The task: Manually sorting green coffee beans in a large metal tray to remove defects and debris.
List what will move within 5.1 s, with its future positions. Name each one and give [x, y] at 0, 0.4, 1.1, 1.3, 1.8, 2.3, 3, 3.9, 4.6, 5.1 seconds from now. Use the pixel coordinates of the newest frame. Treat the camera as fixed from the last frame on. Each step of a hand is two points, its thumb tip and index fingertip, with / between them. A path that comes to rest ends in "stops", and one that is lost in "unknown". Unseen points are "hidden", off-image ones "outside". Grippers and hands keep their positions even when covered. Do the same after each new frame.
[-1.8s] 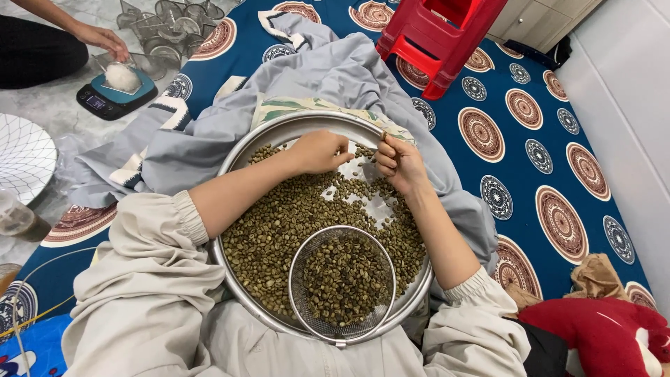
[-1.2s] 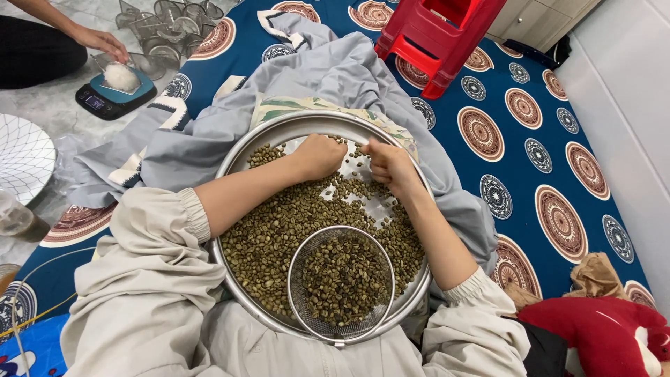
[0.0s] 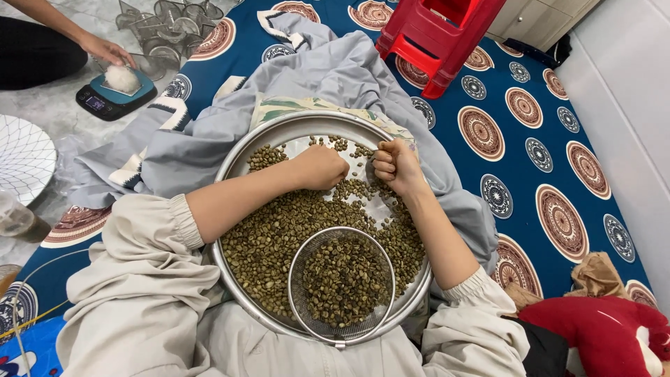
green coffee beans: [298, 217] [298, 213] [296, 212] [296, 211] [296, 197] [297, 200] [298, 219] [297, 218] stops
left hand: [338, 174]/[340, 176] [341, 143]/[336, 150] [329, 136]/[331, 141] [333, 141]/[333, 145] [372, 249]/[380, 271] [370, 293]/[389, 281] [368, 160]/[378, 168] [344, 169]/[345, 167] [352, 147]/[353, 136] [315, 162]/[309, 144]
right hand: [384, 142]/[386, 146] [390, 137]/[383, 148] [370, 157]/[371, 156] [395, 142]/[398, 152] [387, 154]/[383, 144] [387, 165]/[386, 166] [401, 152]/[400, 156] [369, 178]/[369, 175] [373, 195]/[381, 208] [335, 312]/[322, 283]

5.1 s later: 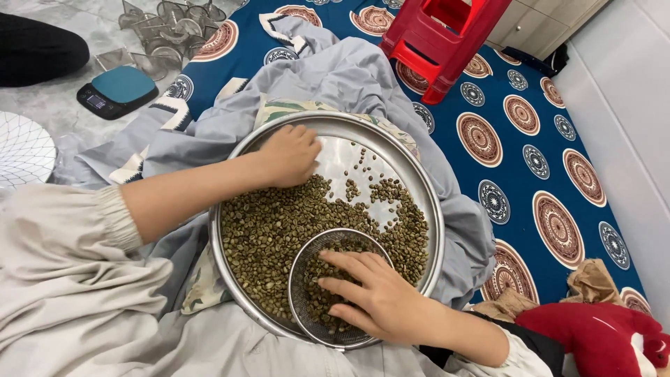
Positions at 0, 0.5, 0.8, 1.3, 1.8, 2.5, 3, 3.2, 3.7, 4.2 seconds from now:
left hand: [316, 164]/[310, 147] [374, 167]/[368, 162] [323, 162]/[318, 154] [306, 176]/[310, 155] [303, 191]/[308, 165] [339, 131]/[334, 124] [336, 157]/[335, 151] [335, 162]/[334, 159] [335, 157]/[337, 156] [334, 149]/[337, 146]
right hand: [335, 310]/[323, 282] [341, 310]/[328, 270] [390, 243]/[384, 220] [372, 231]/[397, 200] [332, 178]/[339, 146] [317, 166]/[320, 136] [341, 165]/[342, 160] [346, 165]/[345, 161] [347, 165]/[349, 150] [346, 160]/[346, 156]

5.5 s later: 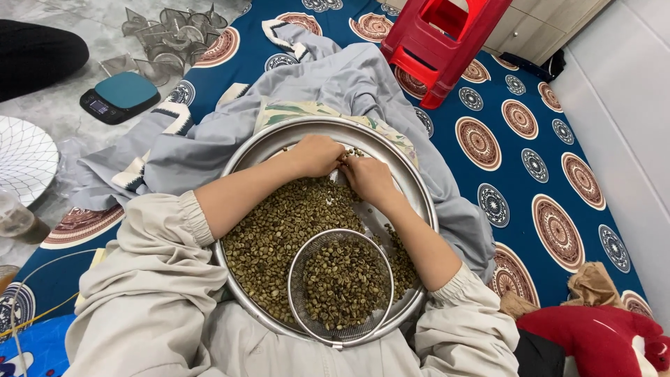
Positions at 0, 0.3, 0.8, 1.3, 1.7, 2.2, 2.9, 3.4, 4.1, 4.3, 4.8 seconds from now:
left hand: [335, 163]/[334, 158] [334, 158]/[332, 152] [335, 132]/[333, 137] [334, 178]/[334, 162] [336, 163]/[333, 159] [343, 157]/[335, 154] [341, 188]/[341, 166] [339, 166]/[338, 164] [338, 151]/[335, 163] [336, 167]/[334, 176] [330, 189]/[331, 184]
right hand: [344, 168]/[349, 166] [345, 160]/[351, 162] [379, 143]/[377, 146] [338, 186]/[352, 159] [346, 167]/[351, 165] [358, 149]/[363, 158] [353, 198]/[367, 162] [350, 170]/[356, 170] [383, 137]/[382, 144] [376, 157]/[368, 153] [346, 192]/[344, 178]

